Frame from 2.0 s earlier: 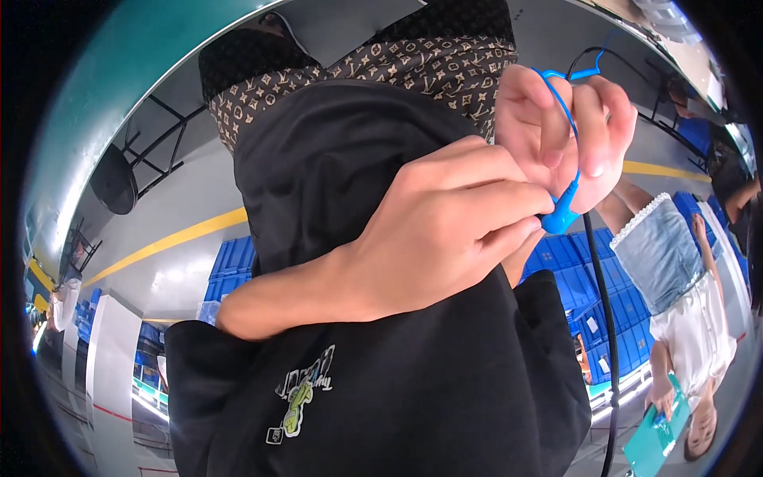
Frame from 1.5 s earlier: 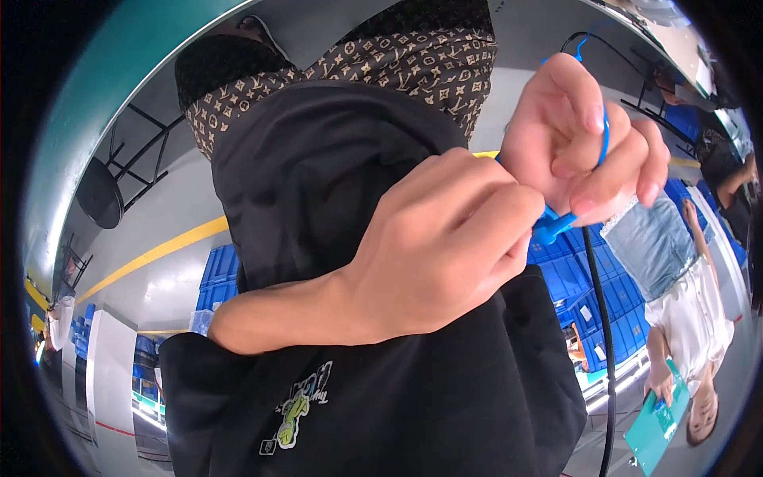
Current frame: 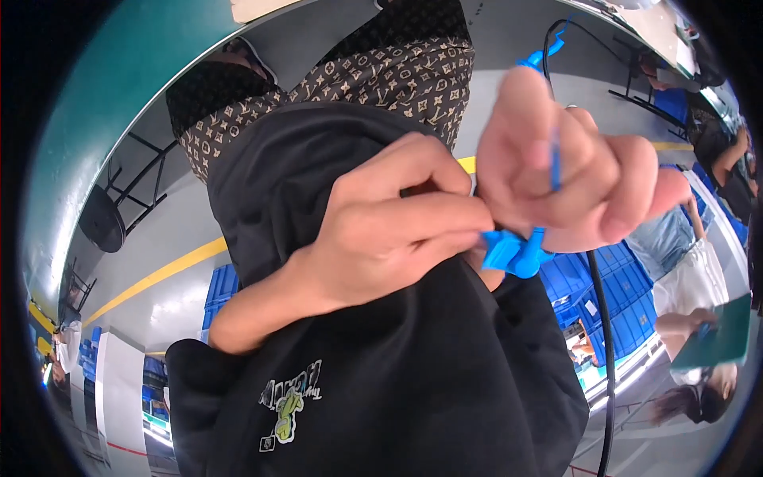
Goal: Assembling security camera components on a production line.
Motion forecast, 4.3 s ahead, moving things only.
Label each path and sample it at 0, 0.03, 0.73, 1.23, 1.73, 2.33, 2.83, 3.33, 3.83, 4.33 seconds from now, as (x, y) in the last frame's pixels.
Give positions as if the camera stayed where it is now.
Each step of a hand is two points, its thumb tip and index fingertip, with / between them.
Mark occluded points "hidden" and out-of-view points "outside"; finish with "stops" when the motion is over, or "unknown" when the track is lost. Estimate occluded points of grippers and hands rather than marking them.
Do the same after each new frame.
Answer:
left hand: (465, 231)/(477, 219) (464, 225)/(475, 215) (473, 249)/(481, 232) (471, 243)/(477, 226) (457, 214)/(462, 202) (482, 190)/(495, 163) (444, 141)/(440, 111) (322, 127)/(320, 116) (249, 93)/(252, 83) (189, 139)/(196, 121)
right hand: (682, 190)/(610, 244) (680, 195)/(599, 244) (682, 265)/(591, 263) (650, 294)/(549, 232) (615, 231)/(506, 171) (547, 85)/(506, 90) (554, 73)/(529, 53) (523, 68)/(516, 63) (381, 86)/(387, 84) (159, 204)/(162, 196)

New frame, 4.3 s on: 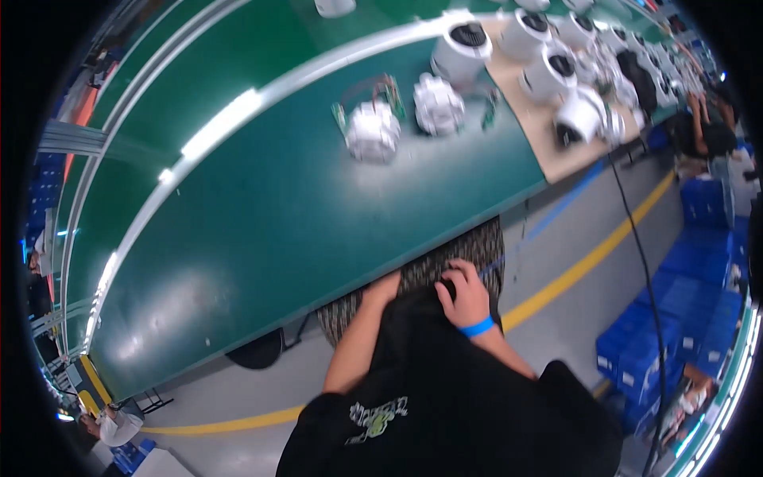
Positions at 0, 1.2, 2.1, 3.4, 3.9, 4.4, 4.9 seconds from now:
black waist bag: (638, 81) (638, 81) (638, 81) (638, 81) (606, 83) (623, 91) (664, 140)
left hand: (397, 269)/(395, 258) (638, 175)/(649, 149) (650, 91)/(628, 68) (650, 123)/(646, 116) (610, 88)/(587, 68) (623, 90)/(611, 83) (675, 130)/(667, 114)
right hand: (440, 285)/(448, 278) (577, 202)/(589, 201) (598, 174)/(592, 174) (583, 174)/(581, 174) (628, 165)/(629, 162) (647, 114)/(633, 110) (672, 184)/(656, 168)

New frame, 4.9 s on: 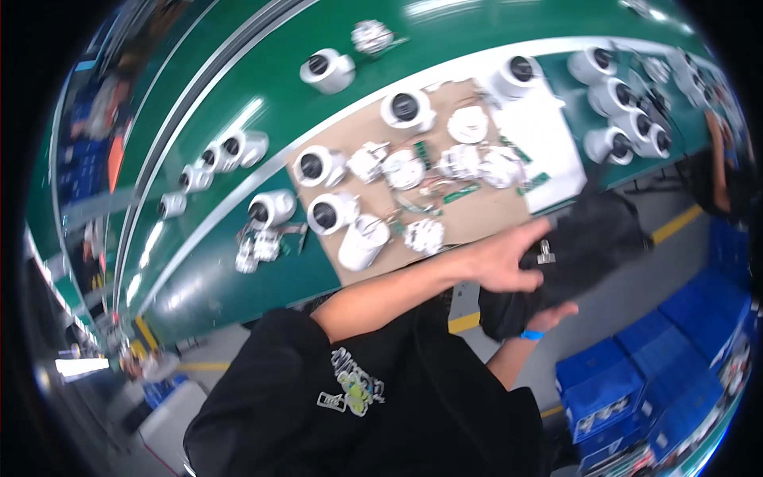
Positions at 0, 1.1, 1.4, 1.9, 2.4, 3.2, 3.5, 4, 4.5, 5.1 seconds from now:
black waist bag: (570, 256) (236, 288) (235, 268) stops
white dome camera: (195, 178) (195, 178) (195, 178) (195, 178) (180, 189) (212, 242) (212, 242) (200, 239) (208, 246) (208, 246)
white dome camera: (246, 148) (246, 148) (246, 148) (246, 148) (246, 148) (246, 148) (209, 205) (217, 237) stops
white dome camera: (221, 157) (221, 157) (221, 157) (221, 157) (221, 157) (221, 157) (221, 157) (221, 157) (181, 201) (173, 286)
left hand: (536, 282)/(555, 238) (242, 292)/(243, 287) (229, 266)/(230, 270) (189, 256)/(173, 258) (183, 179)/(169, 164) (210, 176)/(195, 156) (205, 221)/(194, 201) (201, 245)/(188, 230) (181, 199)/(164, 183) (190, 262)/(176, 256)
right hand: (577, 309)/(568, 274) (449, 256)/(456, 248) (430, 255)/(440, 244) (437, 248)/(450, 241) (423, 260)/(430, 253) (429, 249)/(436, 244) (431, 250)/(440, 245) (437, 238)/(440, 235) (449, 241)/(454, 235) (407, 212)/(407, 209)

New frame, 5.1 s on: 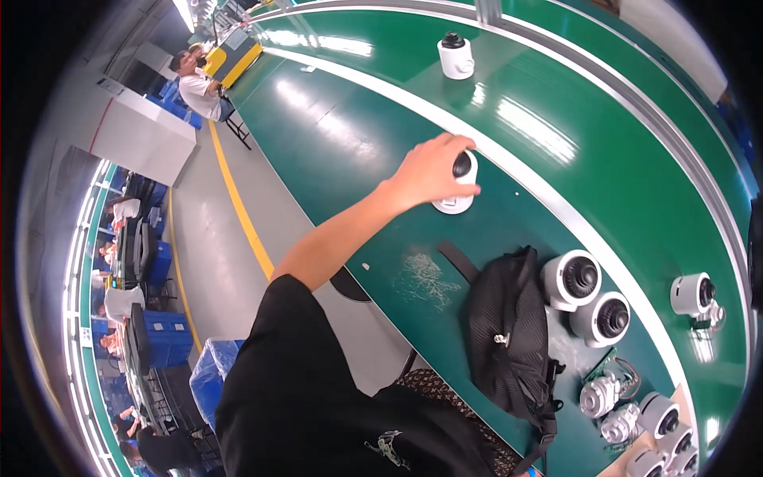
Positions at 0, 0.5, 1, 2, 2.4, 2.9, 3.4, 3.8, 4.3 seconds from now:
white dome camera: (455, 181) (443, 234) (443, 234) (443, 234) (443, 234) (443, 234) hidden hidden hidden
white dome camera: (455, 56) (455, 56) (401, 61) (459, 187) (459, 187) (459, 187) hidden hidden hidden
white dome camera: (691, 293) (691, 293) (691, 293) (636, 209) (573, 456) (582, 451) stops
white camera mechanism with wired circuit board: (708, 317) (708, 317) (708, 317) (708, 317) (708, 317) (683, 256) (640, 192) (634, 264) hidden
left hand: (478, 190)/(472, 142) (431, 47)/(397, 19) (405, 64)/(393, 58) (657, 233)/(678, 207) (570, 473)/(608, 470) (699, 333)/(711, 301) (659, 233)/(668, 222) (640, 330)/(657, 327) (678, 269)/(700, 259)
right hand: (543, 414)/(542, 408) (556, 366)/(557, 362) (502, 472)/(507, 471) (513, 444)/(517, 447) (516, 448)/(519, 451) (510, 457)/(513, 458) (509, 455)/(512, 456) (536, 473)/(541, 472) (608, 468)/(611, 467)

